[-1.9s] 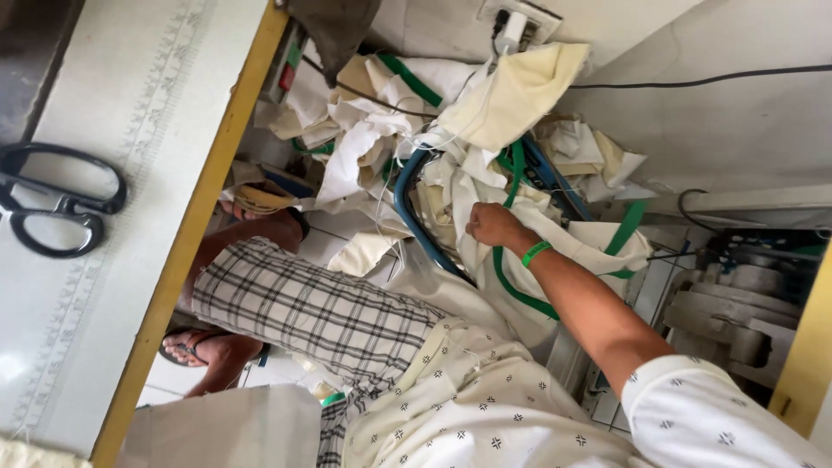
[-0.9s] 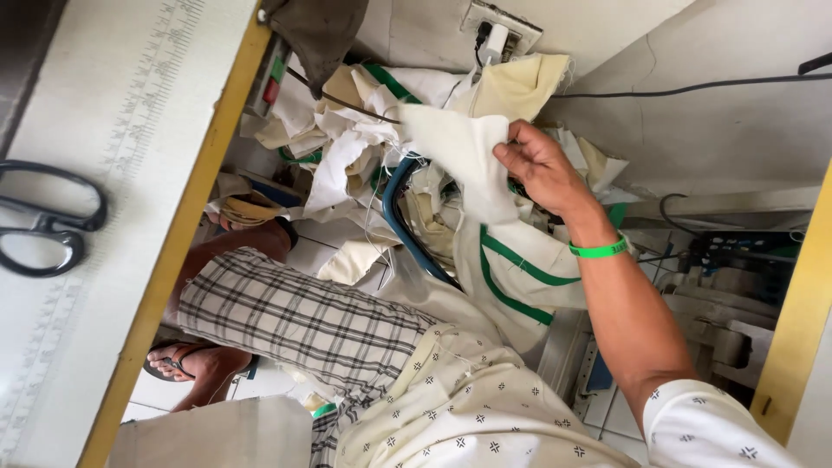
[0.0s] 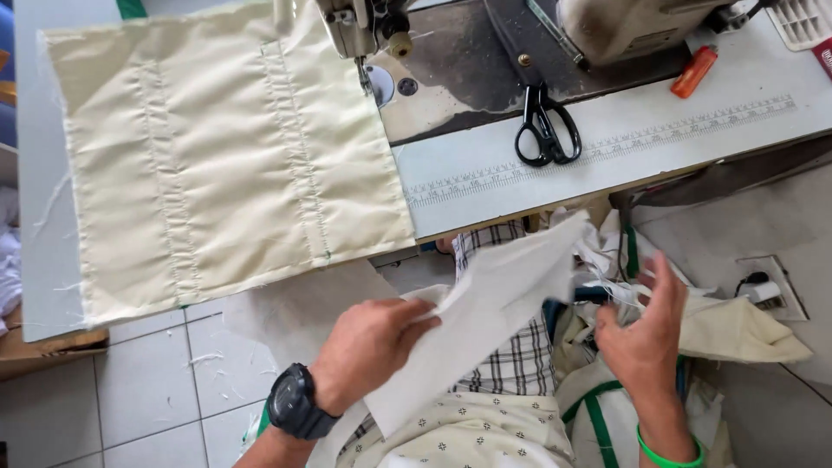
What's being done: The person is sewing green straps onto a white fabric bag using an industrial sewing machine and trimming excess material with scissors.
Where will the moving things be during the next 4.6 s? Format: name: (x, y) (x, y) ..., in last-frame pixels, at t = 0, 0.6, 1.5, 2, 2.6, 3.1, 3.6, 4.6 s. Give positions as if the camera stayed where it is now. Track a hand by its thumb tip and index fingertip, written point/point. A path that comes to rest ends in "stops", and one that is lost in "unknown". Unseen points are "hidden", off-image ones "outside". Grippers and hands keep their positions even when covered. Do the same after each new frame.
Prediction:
white fabric panel: (478, 312) (441, 327) (395, 284) (308, 382) (326, 402) (262, 256) (372, 335) (233, 267)
left hand: (437, 322)/(435, 311) (284, 304)/(287, 318) (180, 353)/(206, 344) (184, 438)/(190, 462) (331, 385)/(328, 347) (104, 315)/(127, 333) (330, 305)/(338, 319) outside/(9, 244)
right hand: (609, 305)/(659, 254) (562, 261)/(568, 264) (568, 206)/(558, 198) (422, 317)/(408, 314) (331, 367)/(319, 377) (429, 294)/(455, 234) (381, 272)/(380, 272) (425, 131)/(439, 118)

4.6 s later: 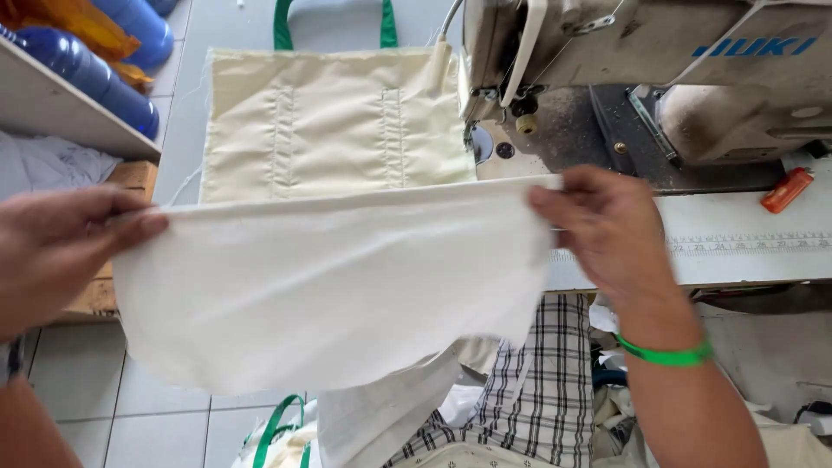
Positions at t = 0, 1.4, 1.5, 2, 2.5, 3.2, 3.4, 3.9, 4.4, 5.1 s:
white fabric panel: (338, 283) outside (399, 459) (353, 230) (373, 199) (335, 200) (336, 192) (337, 195) (339, 195) (340, 178)
right hand: (531, 197)/(545, 188) outside outside/(484, 461) (457, 176)/(475, 167) (463, 262)/(473, 233) (478, 266)/(497, 256) (478, 266)/(496, 255) (503, 282)/(487, 269) (500, 280)/(485, 272) (489, 283)/(491, 274)

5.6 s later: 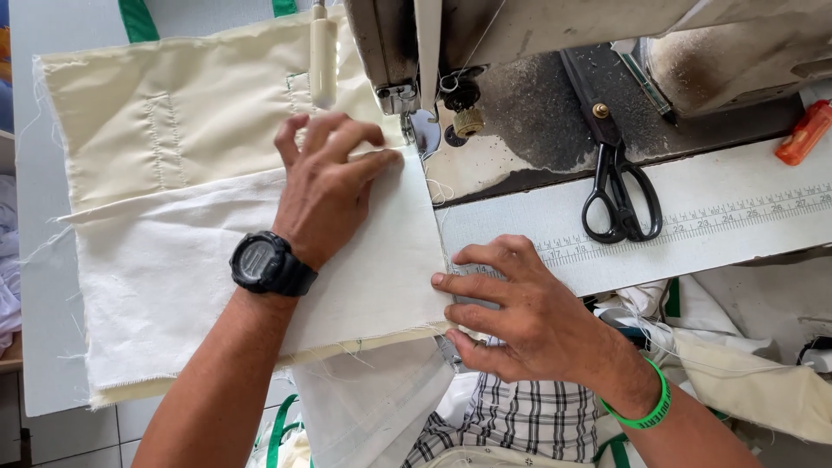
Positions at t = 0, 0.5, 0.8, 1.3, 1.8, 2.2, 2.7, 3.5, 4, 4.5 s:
white fabric panel: (247, 234) (240, 214) (234, 213) (249, 232) (248, 227) (239, 231) (259, 257) (245, 243) (235, 193) (224, 140)
cream fabric bag with green straps: (227, 146) (224, 113) (208, 128) (214, 138) (213, 145) (213, 162) (235, 186) (211, 135) (199, 88) (201, 41)
left hand: (385, 158)/(398, 152) (416, 197)/(399, 150) (412, 199)/(396, 148) (428, 229)/(405, 140) (429, 227)/(406, 137) (424, 232)/(405, 139) (429, 295)/(424, 296) (420, 283)/(421, 239) (406, 237)/(407, 193) (391, 182)/(391, 140)
right hand: (446, 331)/(453, 318) (432, 329)/(450, 310) (429, 331)/(448, 312) (495, 294)/(492, 244) (702, 114)/(824, 43) (691, 187)/(812, 105) (460, 329)/(464, 311) (440, 326)/(438, 295) (430, 278)/(423, 246) (422, 230)/(415, 188)

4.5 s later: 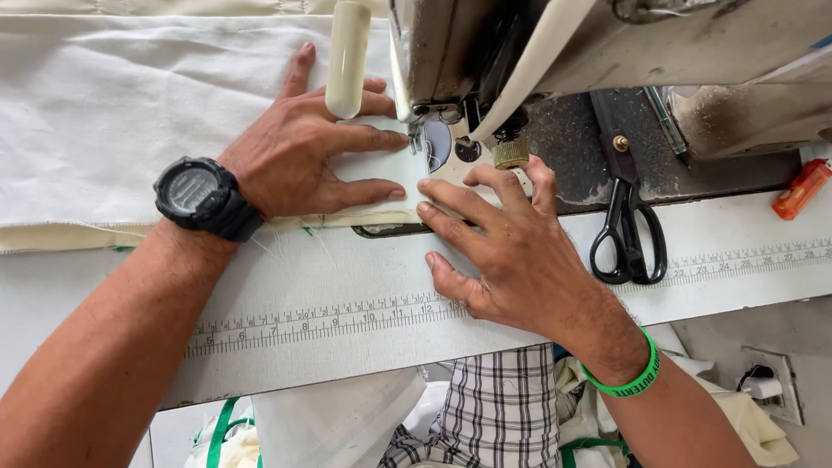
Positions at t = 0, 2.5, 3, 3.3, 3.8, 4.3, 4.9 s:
white fabric panel: (202, 127) (186, 83) (346, 333) (376, 331) (374, 342) (356, 334) (361, 355)
cream fabric bag with green straps: (195, 8) outside (148, 364) (154, 352) (140, 367) (154, 333) (187, 323)
left hand: (397, 195)/(401, 148) (313, 80)/(320, 33) (331, 289)/(285, 208) (341, 279)/(285, 207) (341, 323)/(301, 210) (375, 294)/(354, 182) (432, 294)/(434, 205)
right hand: (430, 257)/(427, 208) (791, 404)/(766, 375) (441, 458)/(445, 380) (449, 413)/(485, 427) (459, 431)/(494, 451) (439, 420)/(451, 424) (454, 400)/(483, 431)

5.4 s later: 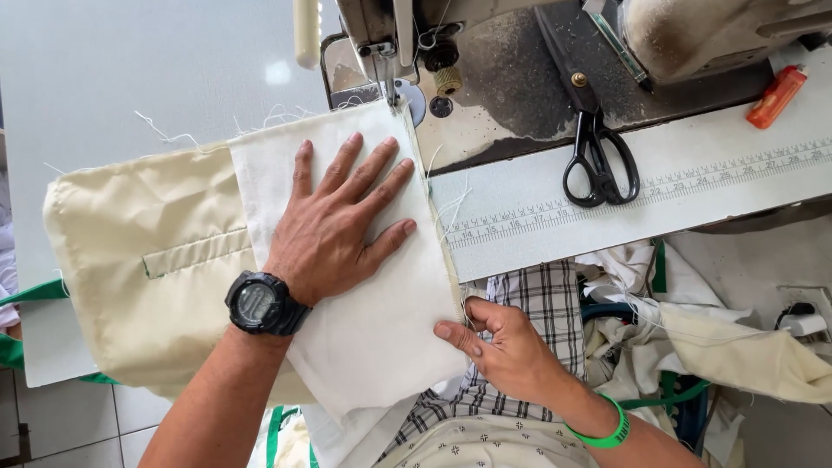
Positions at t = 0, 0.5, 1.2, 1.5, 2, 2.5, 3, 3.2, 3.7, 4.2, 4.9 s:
white fabric panel: (358, 286) (356, 289) (344, 267) (342, 256) (337, 229) (336, 215) (336, 210) (339, 205) (341, 212) (338, 205) (331, 188)
cream fabric bag with green straps: (214, 260) (214, 259) (210, 234) (203, 242) (196, 233) (198, 257) (208, 247) (211, 243) (217, 245) (206, 244) (204, 243)
left hand: (409, 226)/(411, 162) (408, 231)/(408, 170) (401, 216)/(407, 162) (396, 195)/(396, 133) (390, 160)/(380, 121) (407, 220)/(390, 188) (409, 337)/(418, 320) (421, 341)/(424, 328) (432, 339)/(433, 326) (427, 341)/(436, 328) (413, 275)/(425, 230)
right hand: (441, 328)/(488, 348) (421, 261)/(420, 237) (405, 259)/(410, 219) (401, 238)/(404, 194) (391, 205)/(396, 156) (500, 329)/(493, 293) (452, 327)/(444, 334) (452, 328)/(442, 327) (455, 334)/(446, 336) (454, 332)/(454, 325) (447, 331)/(437, 327)

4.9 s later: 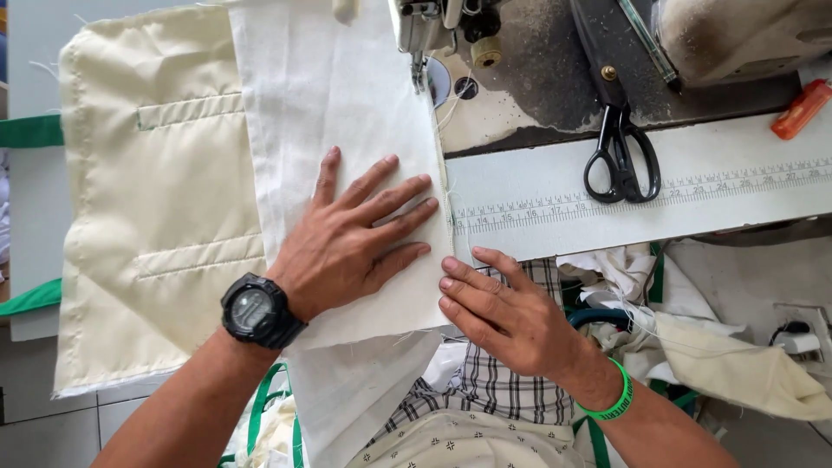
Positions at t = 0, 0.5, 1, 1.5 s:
white fabric panel: (345, 149) (338, 145) (339, 116) (335, 79)
cream fabric bag with green straps: (208, 192) (206, 172) (202, 149) (196, 103)
left hand: (421, 249)/(437, 203) (423, 245)/(441, 217) (414, 216)/(437, 191) (407, 171)/(428, 149)
right hand: (452, 308)/(442, 302) (450, 303)/(439, 295) (445, 268)/(432, 261) (444, 217)/(426, 216)

